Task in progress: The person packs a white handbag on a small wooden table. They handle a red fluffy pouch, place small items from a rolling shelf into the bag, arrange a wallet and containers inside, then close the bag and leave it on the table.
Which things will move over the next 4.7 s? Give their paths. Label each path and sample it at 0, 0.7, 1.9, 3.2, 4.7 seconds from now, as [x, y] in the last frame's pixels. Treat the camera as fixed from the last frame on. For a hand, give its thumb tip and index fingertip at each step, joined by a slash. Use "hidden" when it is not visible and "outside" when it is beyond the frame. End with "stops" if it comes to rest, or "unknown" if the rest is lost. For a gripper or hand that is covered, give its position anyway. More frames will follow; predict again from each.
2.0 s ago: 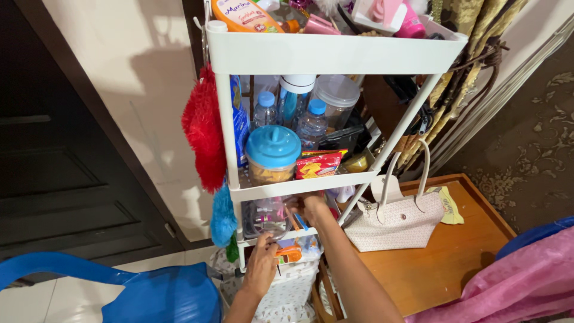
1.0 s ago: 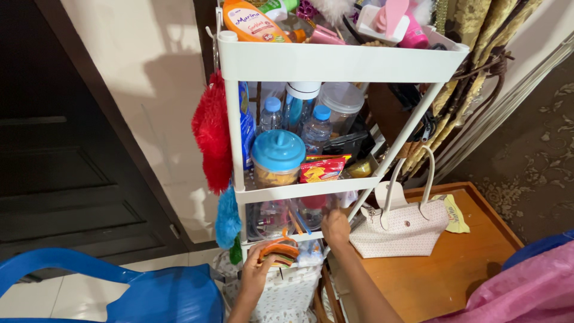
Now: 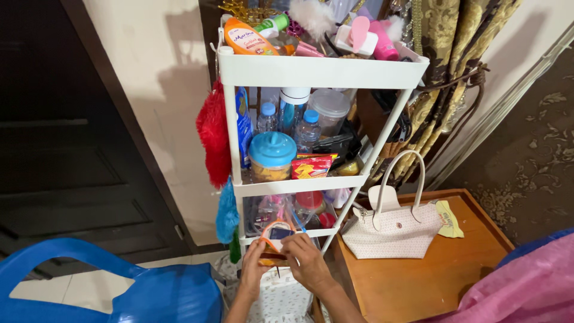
burger-shaped zip pouch: [275, 247] [278, 256] [263, 256] stops
dark blue card packet: hidden [280, 249] [274, 225] [264, 218] hidden
card of black hairpins: hidden hidden hidden [267, 243] [271, 216]
left hand: [263, 243]/[269, 240] [272, 255]/[273, 250] [258, 247]/[258, 245] [256, 251]/[258, 247] [254, 252]/[255, 247]
right hand: [290, 256]/[286, 251] [287, 252]/[291, 243] [287, 216]/[288, 212] [278, 215]/[281, 212] [283, 216]/[286, 211]

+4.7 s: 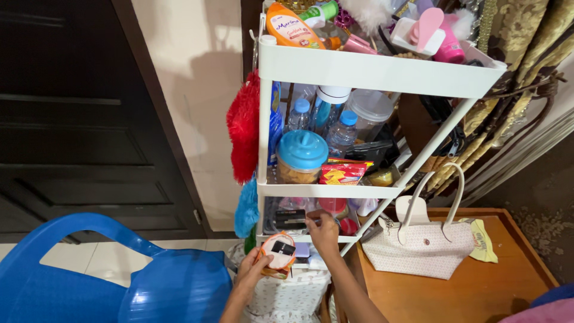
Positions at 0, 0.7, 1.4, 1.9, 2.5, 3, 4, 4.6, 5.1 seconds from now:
burger-shaped zip pouch: [279, 254] [281, 255] [276, 251] [283, 249] [277, 251] [279, 247] [328, 269] [394, 293] [392, 292]
card of black hairpins: [283, 249] [291, 243] [293, 206] [293, 206] hidden hidden hidden hidden hidden
small grey packet: hidden hidden [278, 243] [289, 245] [304, 211] hidden hidden hidden hidden
left hand: [271, 254]/[272, 248] [274, 257]/[274, 254] [268, 251]/[270, 247] [279, 252]/[280, 245] [271, 255]/[271, 249] [273, 253]/[274, 244] [327, 268]/[326, 251] [345, 254]/[347, 249] [286, 217]/[282, 204]
right hand: [304, 220]/[308, 215] [304, 237]/[306, 230] [307, 211]/[314, 203] [295, 249]/[299, 241] [315, 213]/[319, 206] [282, 261]/[283, 247] [348, 261]/[350, 255] [391, 259]/[392, 254] [328, 218]/[332, 223]

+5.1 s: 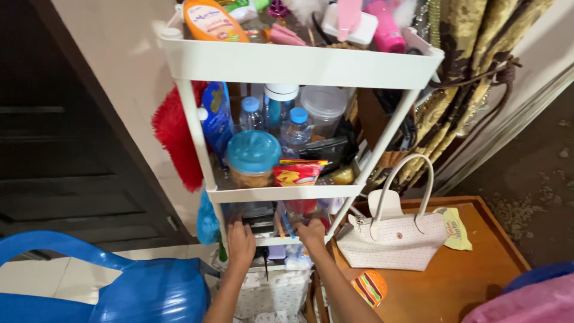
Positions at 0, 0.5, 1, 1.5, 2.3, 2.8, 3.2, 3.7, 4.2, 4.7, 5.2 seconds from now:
clear oval plastic container: [254, 221] [255, 219] [257, 223] [265, 229] [280, 269] [265, 251] [257, 227] [248, 219] stops
left hand: [246, 221]/[242, 208] [243, 211]/[239, 199] [241, 207]/[234, 201] [247, 205]/[240, 202] [260, 235]/[266, 239] [239, 224]/[247, 233] [221, 229]/[237, 237] [202, 240]/[221, 244] [242, 252]/[255, 258] [314, 275]/[322, 281] [348, 281]/[352, 283]
right hand: [292, 219]/[298, 224] [307, 204]/[318, 195] [270, 221]/[279, 213] [278, 226]/[283, 219] [300, 231]/[295, 246] [285, 246]/[283, 239] [277, 215]/[279, 219] [252, 201]/[262, 201] [294, 241]/[296, 236] [378, 295]/[385, 298] [376, 287]/[386, 294]

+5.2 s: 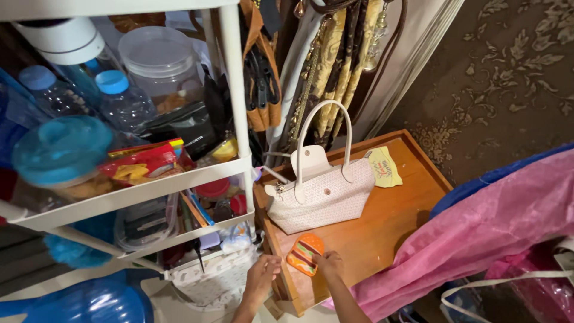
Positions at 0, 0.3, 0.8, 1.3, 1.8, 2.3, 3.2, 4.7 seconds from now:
burger-shaped zip pouch: [305, 254] [306, 241] [288, 217] [283, 237] [239, 250] [230, 283] [221, 219] outside
left hand: [276, 256]/[281, 256] [293, 253]/[281, 243] [297, 230]/[283, 218] [276, 251]/[275, 233] [248, 260]/[211, 233] [222, 312]/[210, 253] [158, 259]/[180, 241] [183, 233]/[195, 223]
right hand: [309, 250]/[321, 255] [317, 243]/[321, 242] [308, 232]/[313, 223] [317, 234]/[313, 229] [266, 273]/[263, 270] [246, 288]/[241, 286] [232, 245]/[234, 231] [246, 195]/[246, 190]

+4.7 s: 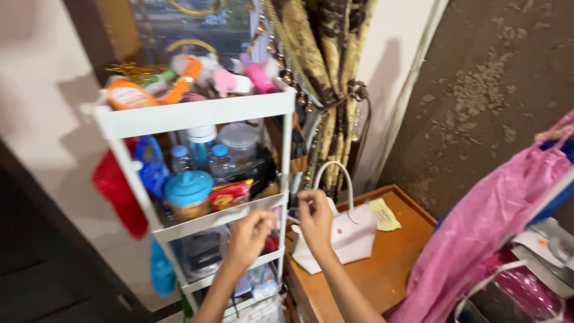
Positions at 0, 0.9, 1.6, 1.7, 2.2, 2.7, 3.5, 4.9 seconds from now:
white handbag: [341, 237] [338, 238] [337, 238] [337, 239] [337, 241] [342, 253] [335, 266] [337, 268]
left hand: [270, 221]/[274, 217] [324, 225]/[317, 213] [327, 224]/[318, 201] [325, 225]/[317, 201] [318, 224]/[318, 215] [321, 223]/[318, 212] [331, 256]/[330, 242] [332, 256]/[326, 244]
right hand: [301, 199]/[301, 196] [341, 205]/[340, 199] [330, 208]/[328, 196] [330, 207]/[330, 194] [342, 203]/[342, 202] [353, 199]/[346, 207] [340, 225]/[342, 226] [338, 243]/[335, 240]

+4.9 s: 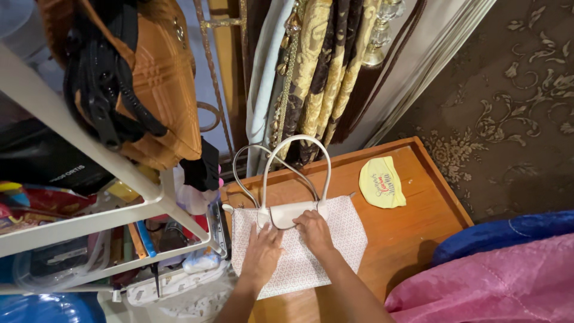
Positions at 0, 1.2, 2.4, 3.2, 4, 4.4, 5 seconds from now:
white handbag: [296, 247] [296, 245] [312, 289] outside [321, 193] [317, 186] [319, 183]
left hand: [283, 250]/[280, 228] [273, 214]/[258, 196] [277, 237]/[280, 235] [300, 245]/[307, 244] [296, 134]/[291, 135] [290, 129]/[278, 119] [279, 144]/[267, 121]
right hand: [299, 227]/[296, 222] [318, 201]/[327, 191] [362, 252]/[365, 243] [374, 306]/[391, 258] [364, 172]/[372, 150] [354, 157]/[360, 132] [359, 145]/[366, 124]

